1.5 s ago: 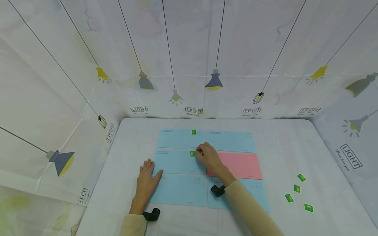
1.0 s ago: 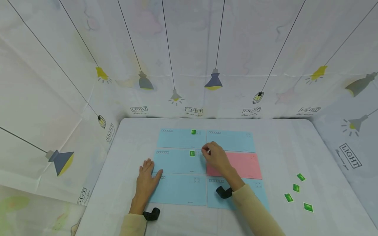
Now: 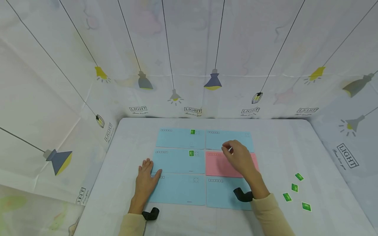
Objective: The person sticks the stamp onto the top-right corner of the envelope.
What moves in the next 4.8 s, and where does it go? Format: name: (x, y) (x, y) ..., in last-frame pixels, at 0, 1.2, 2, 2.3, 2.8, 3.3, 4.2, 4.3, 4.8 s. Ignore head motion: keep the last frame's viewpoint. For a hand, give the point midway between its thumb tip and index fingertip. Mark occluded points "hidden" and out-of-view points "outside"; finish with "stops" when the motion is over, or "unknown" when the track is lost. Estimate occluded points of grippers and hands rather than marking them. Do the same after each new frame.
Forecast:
right hand: (226, 147) (246, 149) (262, 150) (270, 152) (283, 157) (296, 163) (297, 178) (297, 179) (296, 181)

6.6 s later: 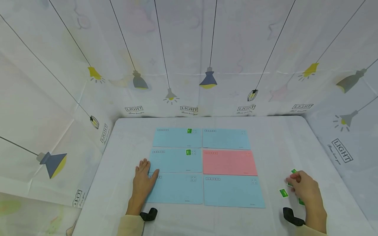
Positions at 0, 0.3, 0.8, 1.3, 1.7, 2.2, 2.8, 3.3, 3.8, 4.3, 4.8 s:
green postage stamp: (289, 184) (289, 182) (288, 181) (285, 174) (277, 170) (274, 168) (272, 168) (271, 168) (268, 166) (259, 164) (245, 161)
right hand: (292, 177) (293, 176) (291, 175) (288, 171) (281, 167) (279, 166) (276, 166) (276, 164) (273, 163) (264, 159) (251, 156)

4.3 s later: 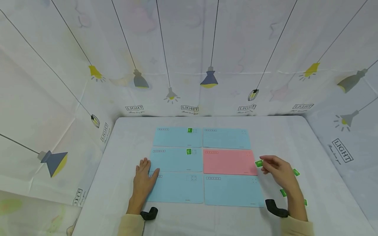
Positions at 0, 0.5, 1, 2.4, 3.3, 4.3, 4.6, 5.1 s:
green postage stamp: (259, 163) (246, 160) (229, 159) (190, 176) stops
right hand: (264, 159) (251, 156) (234, 158) (195, 172) (193, 173) (200, 167) (212, 162) (231, 156)

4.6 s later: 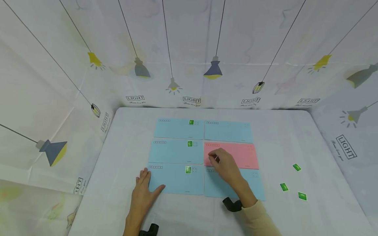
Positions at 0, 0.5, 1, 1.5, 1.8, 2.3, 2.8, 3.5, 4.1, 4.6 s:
right hand: (213, 156) (233, 151) (254, 153) (267, 156) (276, 159) (289, 162) (295, 170) (293, 178) (289, 186) (289, 186)

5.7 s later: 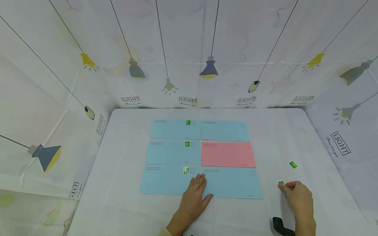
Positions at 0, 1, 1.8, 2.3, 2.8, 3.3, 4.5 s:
green postage stamp: (281, 184) (281, 183) (281, 183) (282, 183) (281, 180) (279, 178) (270, 176)
right hand: (286, 185) (287, 184) (287, 185) (288, 185) (288, 182) (286, 179) (275, 176)

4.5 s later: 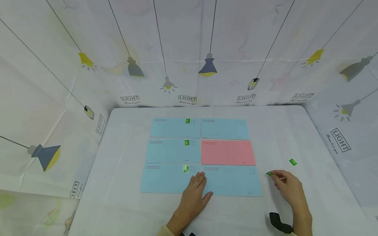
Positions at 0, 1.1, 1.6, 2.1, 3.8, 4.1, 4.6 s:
green postage stamp: (270, 174) (257, 171) (251, 169) (247, 169) stops
right hand: (275, 174) (263, 167) (257, 165) (252, 165) (251, 167) stops

